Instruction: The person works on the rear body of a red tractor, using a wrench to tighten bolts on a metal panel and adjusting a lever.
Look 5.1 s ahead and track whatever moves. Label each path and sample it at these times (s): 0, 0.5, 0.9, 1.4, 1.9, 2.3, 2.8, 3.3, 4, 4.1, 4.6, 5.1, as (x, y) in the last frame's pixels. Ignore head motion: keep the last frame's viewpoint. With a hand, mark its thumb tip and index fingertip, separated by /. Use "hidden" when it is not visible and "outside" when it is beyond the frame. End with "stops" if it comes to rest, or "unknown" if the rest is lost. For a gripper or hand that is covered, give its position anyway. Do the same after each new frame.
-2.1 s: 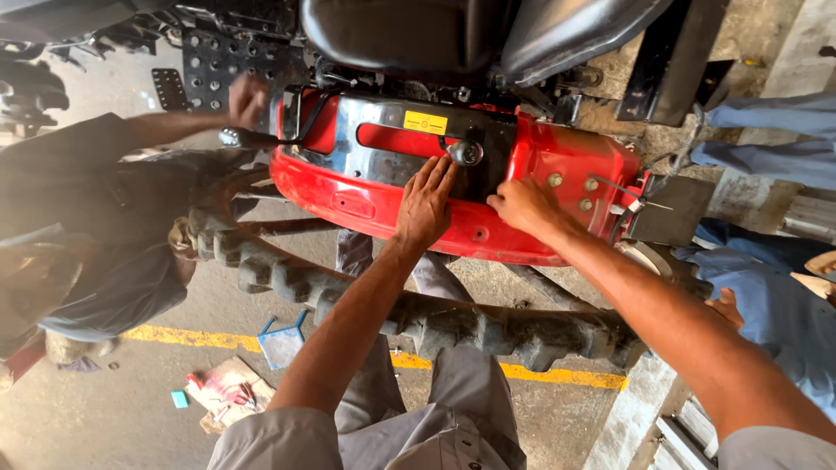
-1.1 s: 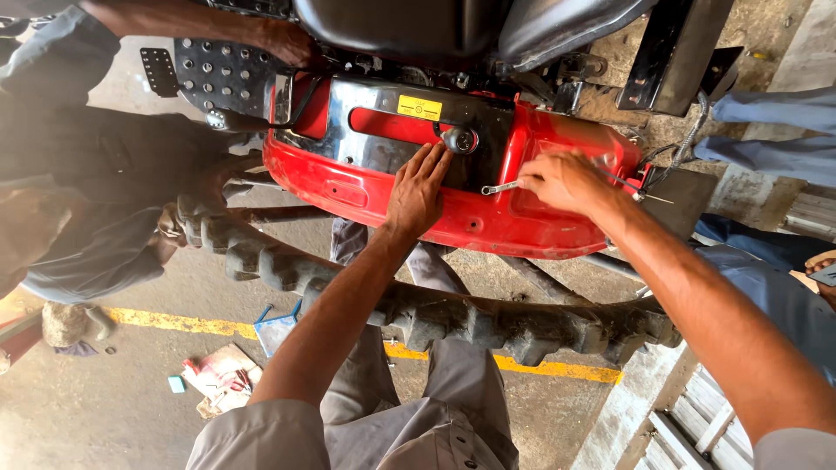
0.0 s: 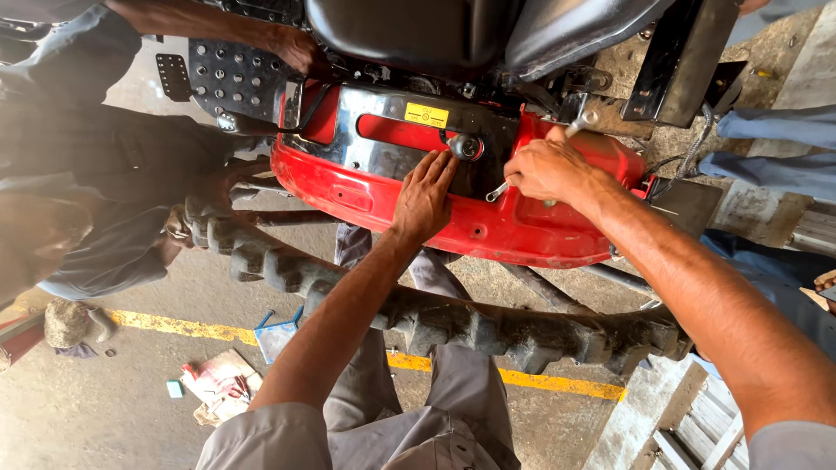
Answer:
silver socket-end wrench: (539, 157) (549, 205) (553, 198) (528, 147) (519, 243) (540, 164) (518, 253) (544, 165) (527, 245) (546, 222) (535, 155) (516, 243)
right hand: (513, 181)/(511, 187) (523, 204)/(515, 201) (523, 199)/(521, 199) (513, 183)/(502, 188) (508, 222)/(503, 226) (517, 190)/(508, 196) (510, 227)/(506, 234) (516, 191)/(508, 195) (514, 226)/(508, 231) (523, 211)/(516, 213) (514, 185)/(506, 192) (506, 222)/(506, 229)

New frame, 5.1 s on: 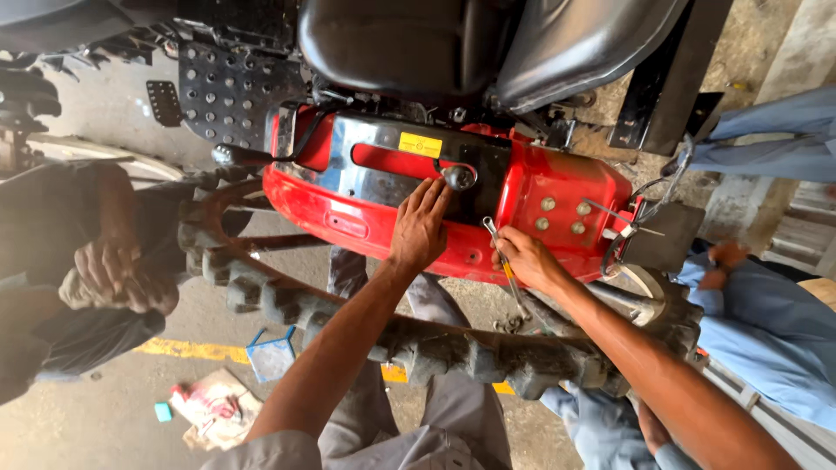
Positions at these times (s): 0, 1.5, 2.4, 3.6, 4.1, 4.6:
silver socket-end wrench: (507, 268) (535, 187) (521, 175) (536, 168) (544, 196) (528, 247)
left hand: (441, 226)/(448, 186) (446, 225)/(454, 187) (466, 213)/(469, 174) (482, 181)/(473, 176) (472, 190)/(474, 168) (473, 190)/(475, 169)
right hand: (498, 247)/(498, 254) (497, 181)/(522, 155) (503, 144)/(505, 156) (515, 139)/(518, 158) (501, 220)/(505, 226) (498, 222)/(497, 233)

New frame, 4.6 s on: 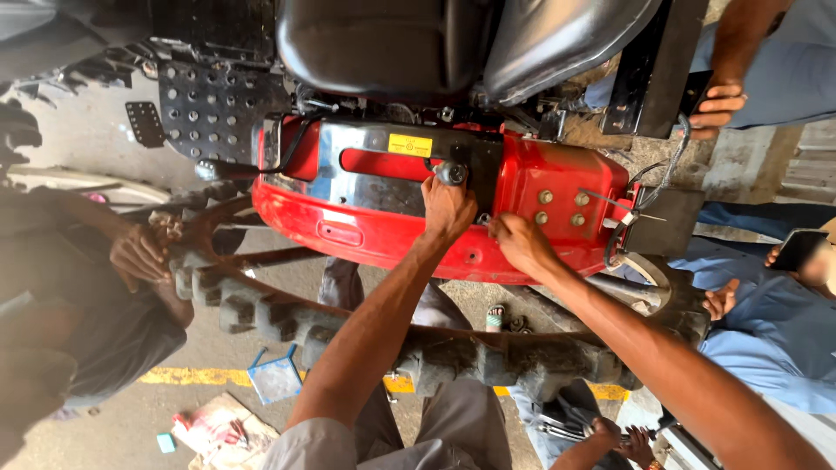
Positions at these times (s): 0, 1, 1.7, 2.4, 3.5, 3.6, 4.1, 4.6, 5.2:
silver socket-end wrench: (525, 247) (541, 181) (507, 181) (532, 205) (537, 207) (513, 262) (535, 206) (506, 267) (538, 224)
left hand: (466, 194)/(466, 173) (465, 190)/(465, 169) (474, 174)/(466, 179) (471, 181)/(467, 185) (477, 169)/(474, 182) (480, 162)/(473, 186) stops
right hand: (493, 224)/(493, 235) (494, 208)/(504, 207) (490, 143)/(491, 143) (505, 197)/(516, 197) (497, 229)/(496, 230) (486, 231)/(488, 243) (500, 232)/(503, 239) (486, 223)/(485, 241) (485, 226)/(494, 231)

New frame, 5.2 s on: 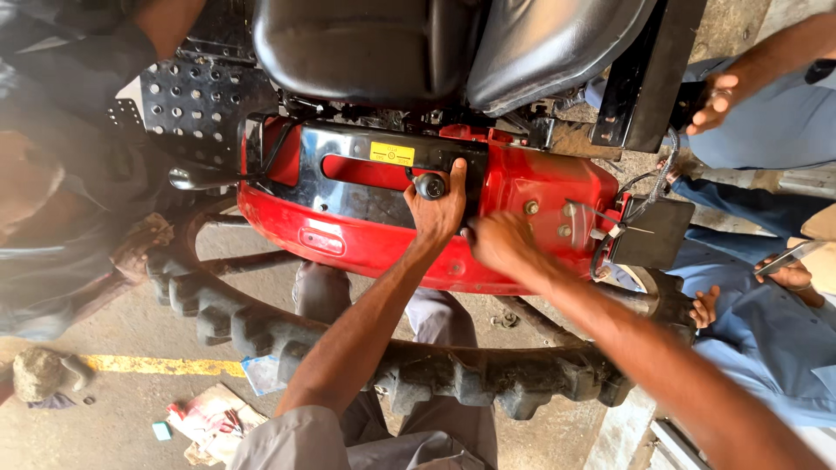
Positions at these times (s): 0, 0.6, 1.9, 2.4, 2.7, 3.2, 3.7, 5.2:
silver socket-end wrench: (522, 235) (519, 200) (483, 283) (520, 207) (478, 288) (524, 218) (566, 217) (514, 268)
left hand: (463, 166)/(456, 196) (466, 167)/(457, 198) (467, 166)/(458, 183) (465, 168)/(457, 194) (467, 174)/(457, 194) (455, 203)/(447, 200) (452, 222)/(448, 200) (453, 202)/(448, 197)
right hand: (469, 236)/(478, 241) (483, 238)/(488, 241) (466, 228)/(468, 250) (475, 234)/(480, 237) (470, 239)/(471, 249) (472, 240)/(480, 242) (523, 230)/(524, 233) (494, 250)/(492, 254)

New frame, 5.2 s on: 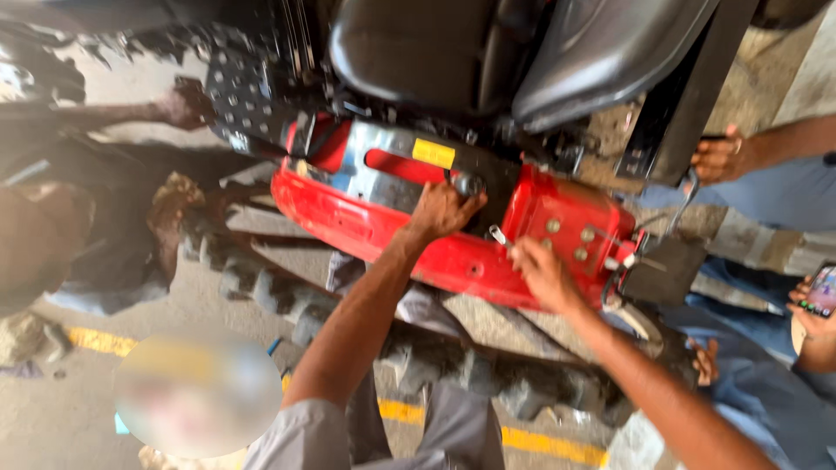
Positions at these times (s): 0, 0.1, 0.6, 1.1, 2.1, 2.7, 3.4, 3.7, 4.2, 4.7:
silver socket-end wrench: (532, 272) (543, 259) (545, 202) (539, 189) (554, 217) (528, 266) (556, 224) (558, 225) (563, 247) (489, 245)
left hand: (482, 201)/(476, 197) (484, 201)/(477, 196) (486, 195)/(472, 201) (486, 193)/(471, 201) (487, 193)/(475, 197) (482, 194)/(471, 198) (488, 193)/(475, 199) (479, 193)/(487, 187) (473, 195)/(486, 186) (381, 206)/(395, 193)
right hand: (515, 251)/(512, 256) (519, 244)/(516, 243) (511, 225)/(512, 225) (510, 222)/(512, 222) (515, 226)/(516, 224) (510, 247)/(506, 255) (516, 228)/(521, 230) (520, 226)/(522, 228) (522, 233)/(527, 237) (468, 241)/(464, 236)

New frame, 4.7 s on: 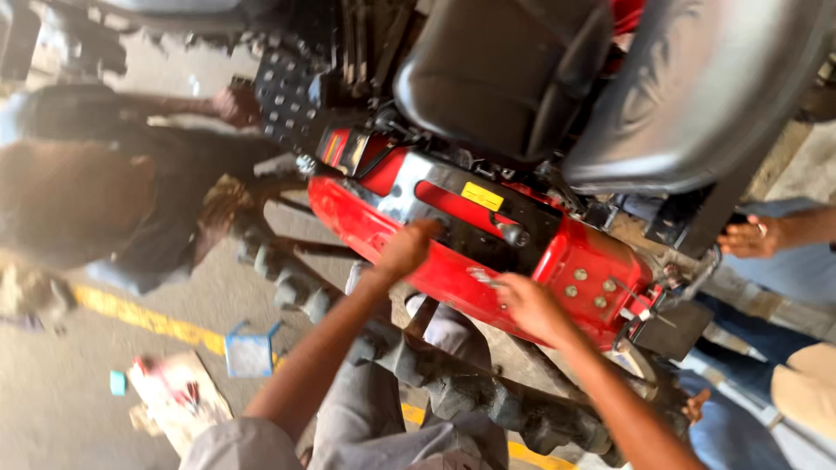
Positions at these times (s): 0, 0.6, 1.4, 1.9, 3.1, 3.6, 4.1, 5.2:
silver socket-end wrench: (520, 295) (438, 207) (451, 241) (443, 237) (412, 173) (440, 245) (424, 176) (456, 226)
left hand: (425, 235)/(439, 226) (380, 245)/(399, 225) (386, 243)/(401, 221) (383, 235)/(398, 216) (396, 220)/(402, 215) (398, 220)/(401, 218) (400, 221)/(402, 219) (408, 222)/(406, 224)
right hand: (502, 287)/(497, 281) (416, 215)/(415, 219) (424, 227)/(425, 231) (417, 223)/(416, 228) (406, 204)/(404, 212) (412, 227)/(417, 228) (409, 209)/(409, 208) (420, 219)/(424, 221)

